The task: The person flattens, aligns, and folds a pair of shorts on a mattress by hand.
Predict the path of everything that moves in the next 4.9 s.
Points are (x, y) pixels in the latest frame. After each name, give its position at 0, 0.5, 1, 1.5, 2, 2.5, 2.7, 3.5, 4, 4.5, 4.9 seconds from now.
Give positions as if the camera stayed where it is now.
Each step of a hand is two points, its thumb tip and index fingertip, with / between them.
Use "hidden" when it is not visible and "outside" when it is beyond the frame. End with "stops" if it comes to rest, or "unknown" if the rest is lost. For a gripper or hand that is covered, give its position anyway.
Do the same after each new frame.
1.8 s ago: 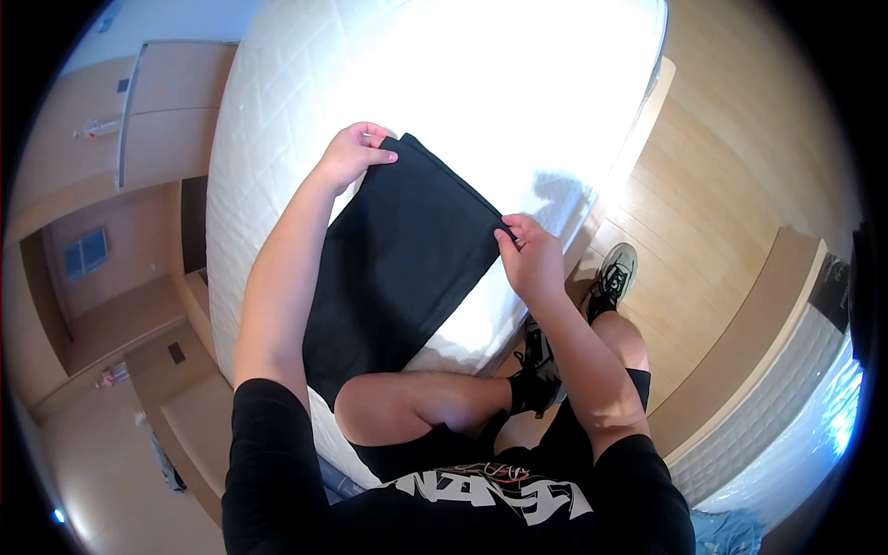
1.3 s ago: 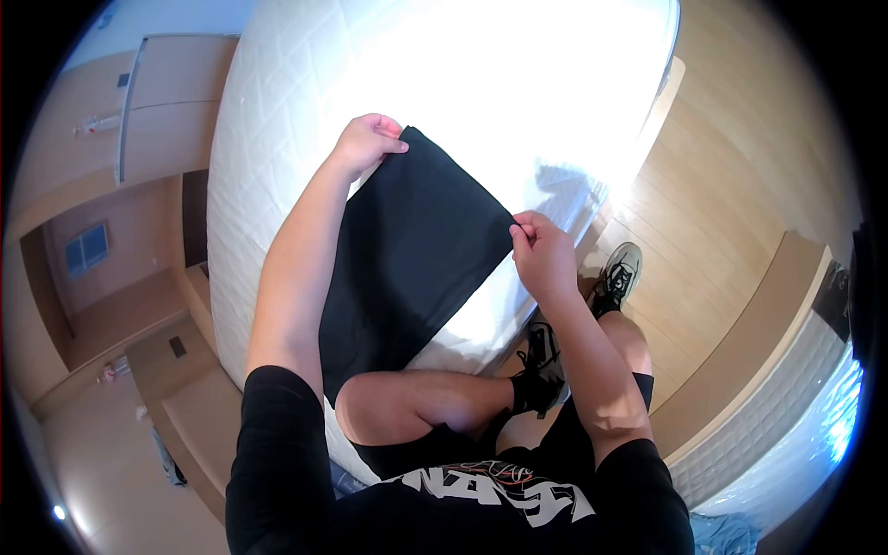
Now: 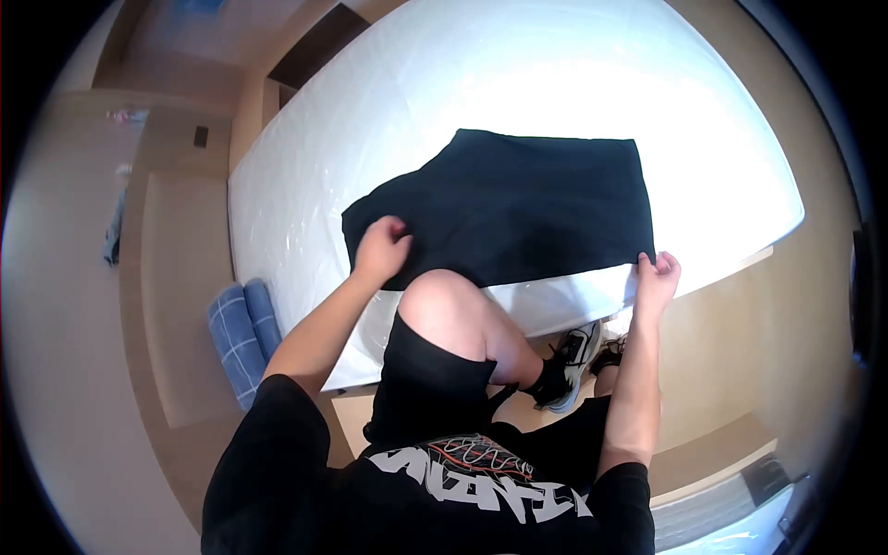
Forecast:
black shorts: (497, 208) (478, 215) (479, 217) (486, 218) (512, 226) (510, 231) (511, 233) (494, 219) (505, 224) (511, 217) (516, 220)
left hand: (407, 237)/(398, 228) (362, 274)/(360, 283) (356, 274)/(356, 278) (362, 283)/(359, 285) (421, 252)/(404, 222) (438, 258)/(417, 224) (440, 257)/(418, 224) (463, 143)/(447, 137) (467, 139)/(461, 140) (455, 139)/(457, 135) (455, 142)/(458, 138)
right hand: (648, 256)/(660, 255) (611, 256)/(605, 263) (606, 264)/(601, 265) (642, 259)/(634, 259) (653, 238)/(661, 247) (628, 146)/(637, 145) (634, 140)/(641, 141) (544, 171)/(545, 140) (568, 154)/(567, 135) (647, 144)/(654, 140) (627, 153)/(637, 158)

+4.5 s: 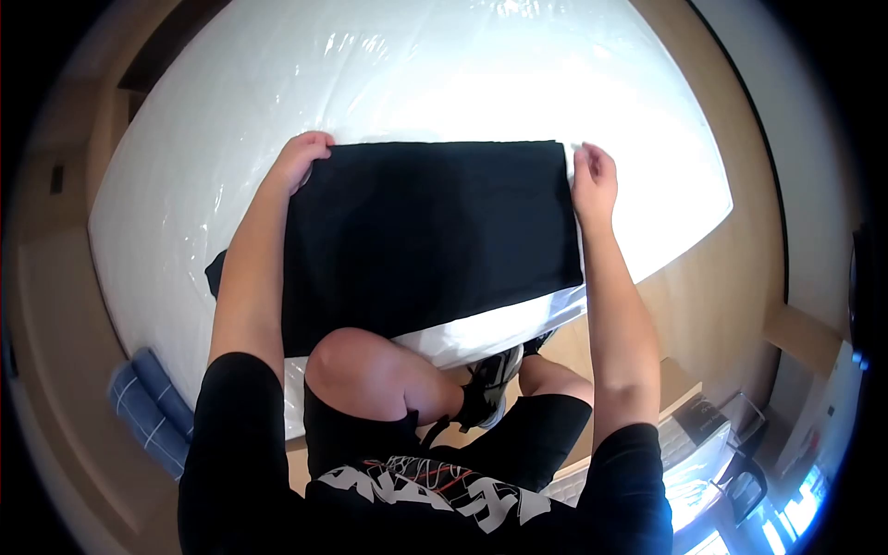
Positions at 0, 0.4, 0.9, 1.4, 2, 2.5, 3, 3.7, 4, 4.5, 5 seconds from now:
black shorts: (402, 239) (406, 235) (403, 234) (393, 233) (404, 225) (411, 221) (403, 223) (391, 227) (384, 241) stops
left hand: (326, 154)/(328, 149) (326, 157)/(330, 152) (336, 158)/(334, 148) (334, 151)/(327, 156) (281, 247)/(253, 229) (281, 277)/(244, 262) (277, 280)/(243, 261) (252, 321)/(244, 319) (309, 417)/(308, 410) (367, 415)/(345, 390) (360, 353)/(328, 317)
right hand: (577, 153)/(584, 145) (549, 161)/(559, 164) (559, 153)/(576, 150) (572, 244)/(571, 239) (588, 234)/(592, 247) (583, 233)/(593, 246) (578, 217)/(585, 220) (566, 351)/(584, 336) (590, 447)/(599, 441) (540, 461)/(574, 445) (536, 441)/(562, 419)

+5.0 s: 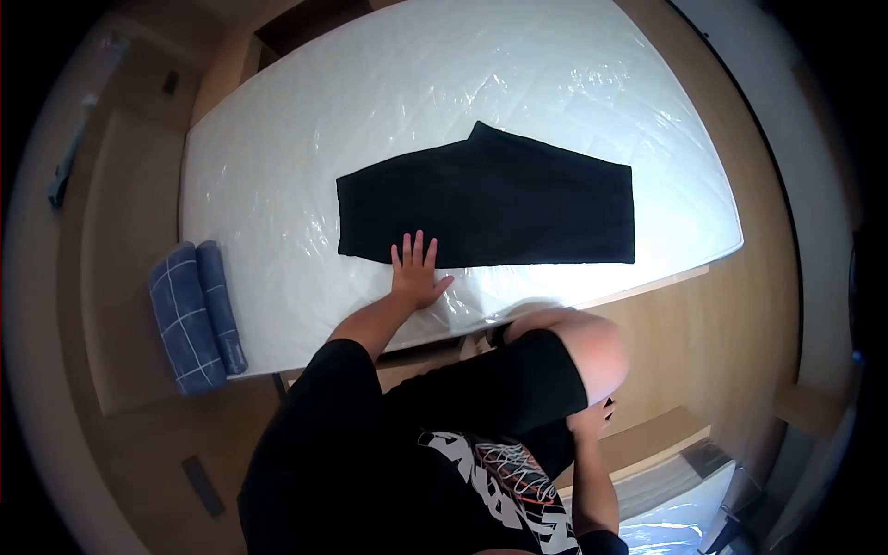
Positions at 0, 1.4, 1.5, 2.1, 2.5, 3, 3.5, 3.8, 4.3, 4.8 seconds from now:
black shorts: (486, 203) (545, 225) (551, 223) (570, 222) (574, 223) (535, 203) (495, 219) (497, 218) stops
left hand: (448, 278)/(432, 241) (590, 183)/(596, 169) (611, 174)/(617, 160) (653, 184)/(652, 180) (658, 180)/(658, 180) (622, 138)/(626, 144) (526, 169)/(524, 162) (529, 166)/(523, 163) (531, 165)/(529, 165) (531, 168)/(529, 168)
right hand: (574, 401)/(598, 385) (651, 263)/(652, 272) (651, 263)/(654, 274) (657, 261)/(653, 274) (660, 265)/(656, 270) (654, 239)/(655, 242) (536, 259)/(537, 255) (582, 262)/(588, 233) (590, 271)/(599, 246) (583, 267)/(607, 262)

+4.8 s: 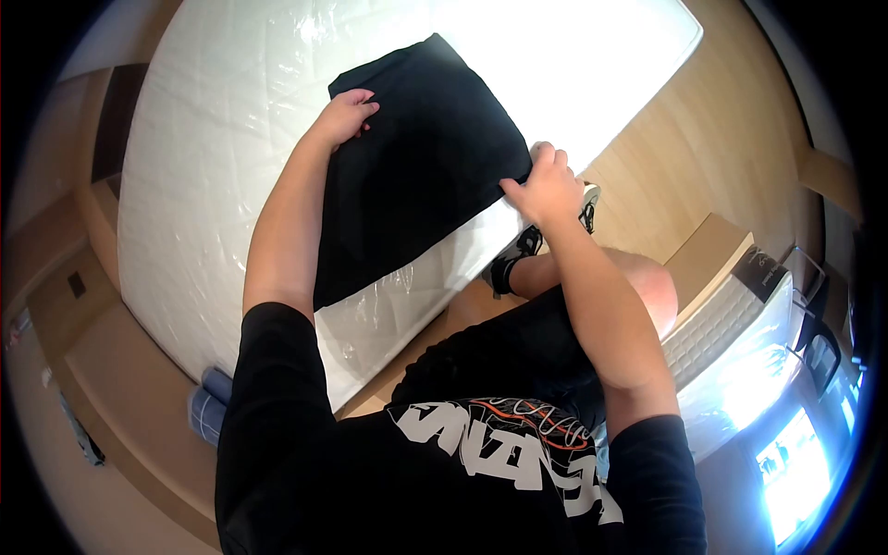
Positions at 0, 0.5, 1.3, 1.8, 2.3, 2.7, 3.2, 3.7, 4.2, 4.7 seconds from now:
black shorts: (402, 169) (407, 170) (397, 165) (400, 169) (401, 167) (392, 170) (384, 172) (379, 174) (391, 176) (397, 191)
left hand: (378, 105)/(379, 103) (380, 106)/(380, 100) (378, 106)/(376, 100) (382, 106)/(377, 103) (375, 102)/(378, 99) (371, 118)/(368, 114) (474, 229)/(469, 215) (466, 225)/(454, 204) (352, 86)/(338, 83) (405, 136)/(397, 125)
right hand: (514, 182)/(542, 155) (522, 182)/(539, 164) (520, 170)/(514, 148) (527, 179)/(524, 160) (527, 180)/(515, 164) (534, 183)/(530, 166) (520, 196)/(520, 192) (520, 197)/(515, 185) (500, 199)/(506, 192) (480, 194)/(484, 187)

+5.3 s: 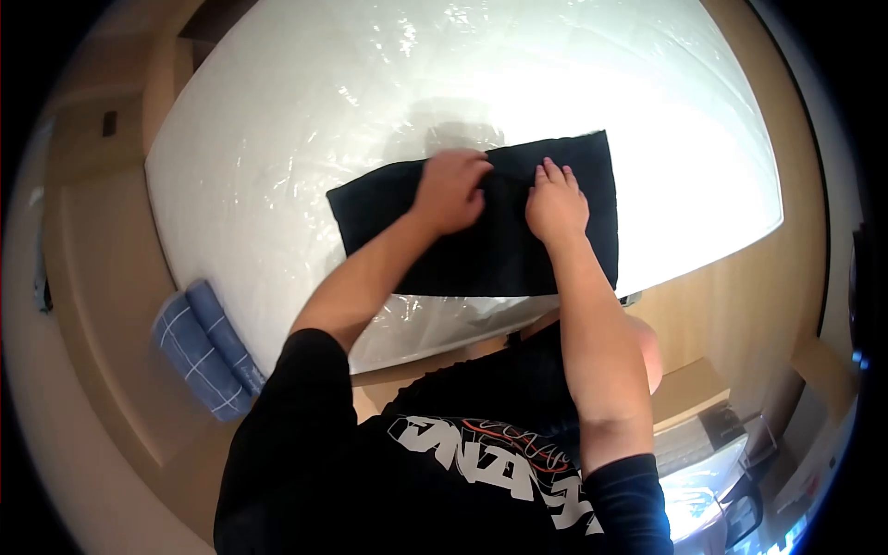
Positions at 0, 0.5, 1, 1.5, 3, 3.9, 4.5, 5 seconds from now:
black shorts: (483, 233) (477, 224) (485, 223) (502, 231) (428, 229) (429, 231) (440, 239) (458, 231)
left hand: (478, 192)/(487, 164) (379, 179)/(381, 171) (371, 205)/(385, 181) (506, 179)/(505, 174) (416, 179)/(451, 180) (409, 174)/(404, 169) (434, 182)/(436, 158) (456, 156)/(444, 152)
right hand: (535, 191)/(542, 167) (538, 187)/(542, 168) (547, 185)/(555, 177) (544, 190)/(554, 179) (464, 311)/(475, 258) (477, 305)/(472, 291) (510, 291)/(523, 278) (556, 266)/(557, 271)

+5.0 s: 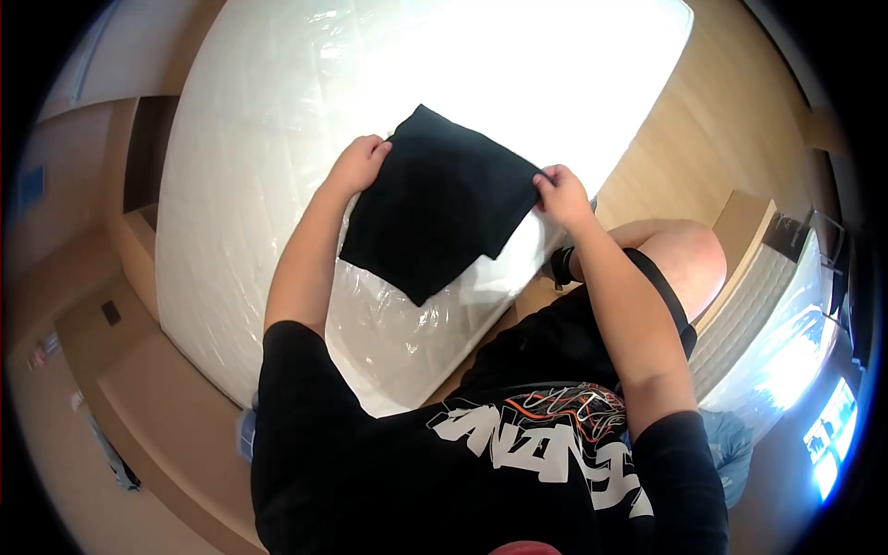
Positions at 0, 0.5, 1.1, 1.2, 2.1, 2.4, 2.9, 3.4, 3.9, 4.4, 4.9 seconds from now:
black shorts: (434, 204) (449, 201) (449, 199) (448, 200) (522, 52) (445, 93) (412, 170) (410, 170) (406, 173) (427, 174) (438, 181)
left hand: (391, 147)/(382, 152) (402, 150)/(392, 149) (396, 145)/(387, 141) (396, 148)/(388, 147) (414, 115)/(417, 64) (394, 190)/(380, 148) (371, 234)/(364, 222) (369, 256)/(365, 238) (362, 249)/(353, 231) (380, 134)/(359, 111) (432, 153)/(408, 118)
right hand: (535, 177)/(540, 181) (512, 217)/(516, 224) (518, 223)/(518, 222) (517, 221)/(518, 220) (656, 51)/(647, 34) outside (444, 185)/(453, 180) (406, 120)/(434, 109) (408, 103)/(426, 113) (418, 99)/(429, 111) (478, 116)/(475, 93)

